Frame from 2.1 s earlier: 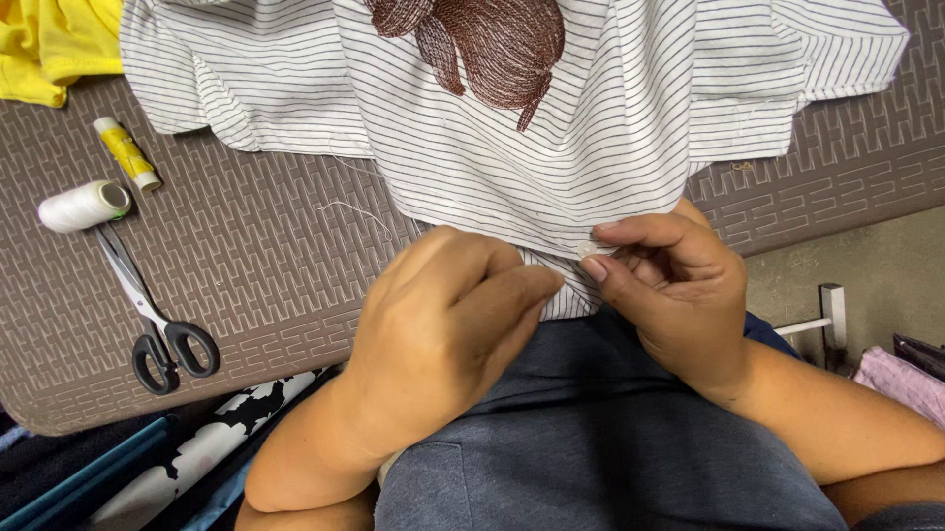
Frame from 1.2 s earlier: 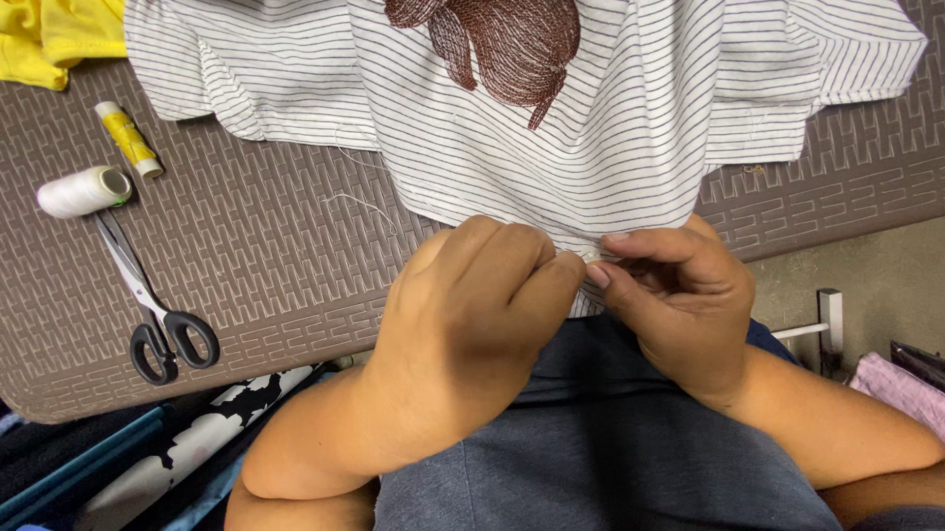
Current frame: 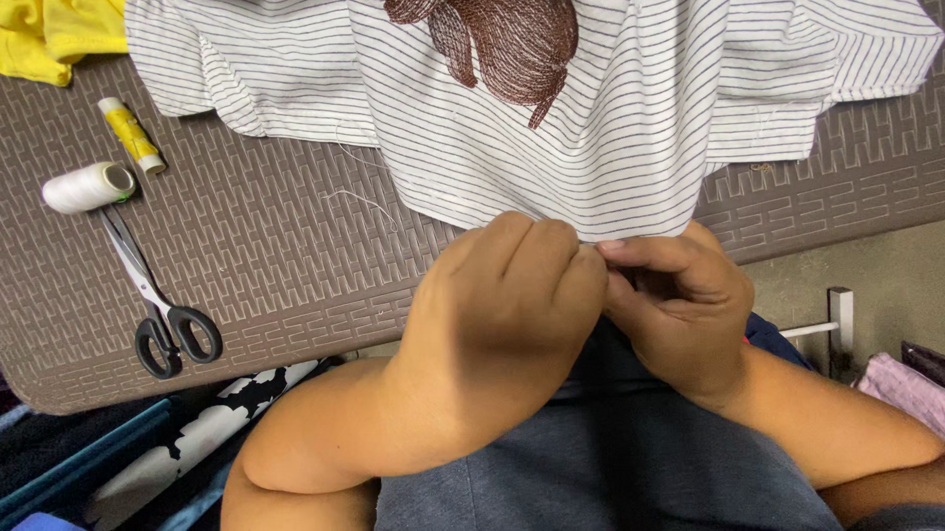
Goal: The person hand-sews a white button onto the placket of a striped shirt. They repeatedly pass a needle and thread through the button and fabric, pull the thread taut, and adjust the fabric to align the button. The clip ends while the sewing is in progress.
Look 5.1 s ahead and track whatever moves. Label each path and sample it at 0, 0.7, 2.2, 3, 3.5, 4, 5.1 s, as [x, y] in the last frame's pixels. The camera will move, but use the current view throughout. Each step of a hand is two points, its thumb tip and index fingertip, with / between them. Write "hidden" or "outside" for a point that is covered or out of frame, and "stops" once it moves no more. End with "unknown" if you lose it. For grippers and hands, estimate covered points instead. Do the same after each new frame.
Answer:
striped shirt with rabbit embroidery: [533, 125] [537, 123] [543, 75] [537, 70] [539, 75] [545, 76] [555, 75]
sewing needle with white thread: hidden hidden [631, 406] [613, 420] [601, 430] outside hidden
small white button: hidden hidden [606, 218] [610, 204] [613, 198] hidden hidden
left hand: [582, 284]/[568, 289] [609, 270]/[616, 251] [607, 396]/[603, 396] [598, 227]/[592, 204] [597, 452]/[589, 452] [412, 512]/[417, 503] [543, 264]/[559, 253]
right hand: [596, 281]/[610, 252] [603, 287]/[615, 236] [617, 231]/[612, 219] [622, 216]/[621, 206] [621, 214]/[623, 204] [615, 206]/[617, 201] [622, 207]/[616, 195]

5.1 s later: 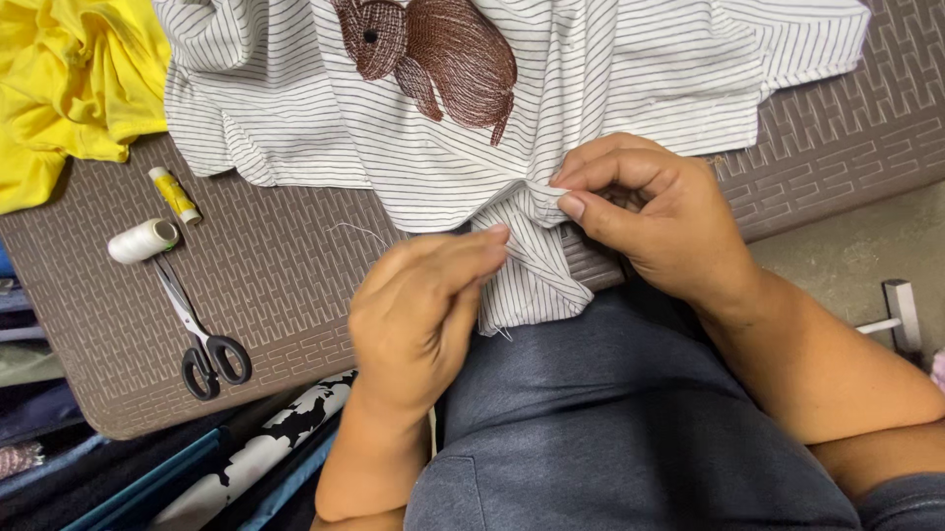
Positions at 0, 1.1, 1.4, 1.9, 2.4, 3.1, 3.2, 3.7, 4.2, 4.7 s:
striped shirt with rabbit embroidery: [492, 103] [475, 106] [476, 107] [477, 106] [478, 108] [476, 105] [477, 107] [459, 139] [466, 135] [467, 135]
sewing needle with white thread: hidden [521, 214] [524, 212] [537, 218] [522, 224] [537, 213] [536, 215] [461, 225] [388, 235] [317, 244]
left hand: [488, 260]/[491, 247] [509, 236]/[507, 221] [513, 232]/[505, 217] [529, 233]/[518, 218] [512, 238]/[501, 227] [526, 230]/[511, 220] [514, 228]/[498, 212] [509, 234]/[507, 224] [353, 284]/[345, 274] [315, 241]/[300, 246]
right hand: [569, 207]/[561, 197] [560, 207]/[552, 197] [561, 209]/[552, 201] [561, 214]/[554, 208] [565, 208]/[557, 199] [551, 222]/[546, 209] [548, 224]/[545, 210] [534, 235]/[531, 219] [547, 208]/[548, 204] [542, 202]/[545, 202]

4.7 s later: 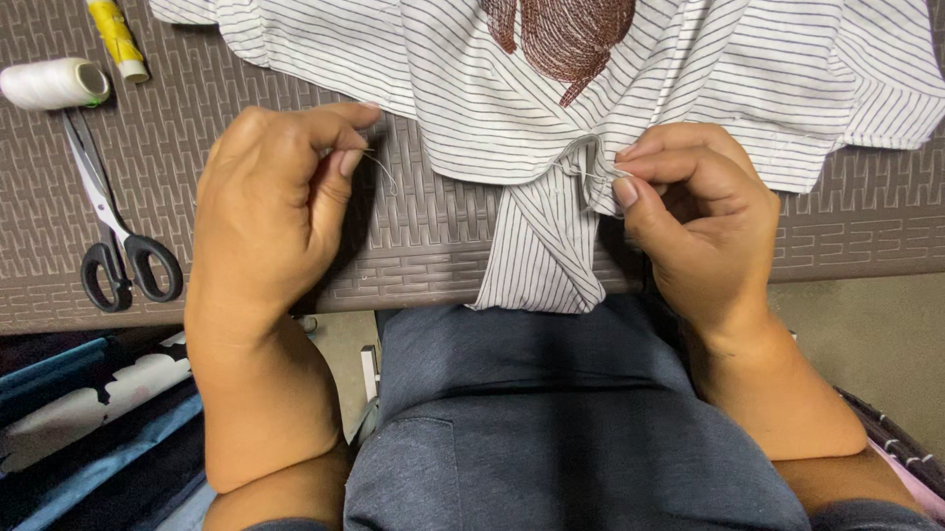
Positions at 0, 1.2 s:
sewing needle with white thread: [362, 150] [189, 87]
left hand: [358, 145]/[342, 145] [207, 133]/[206, 132]

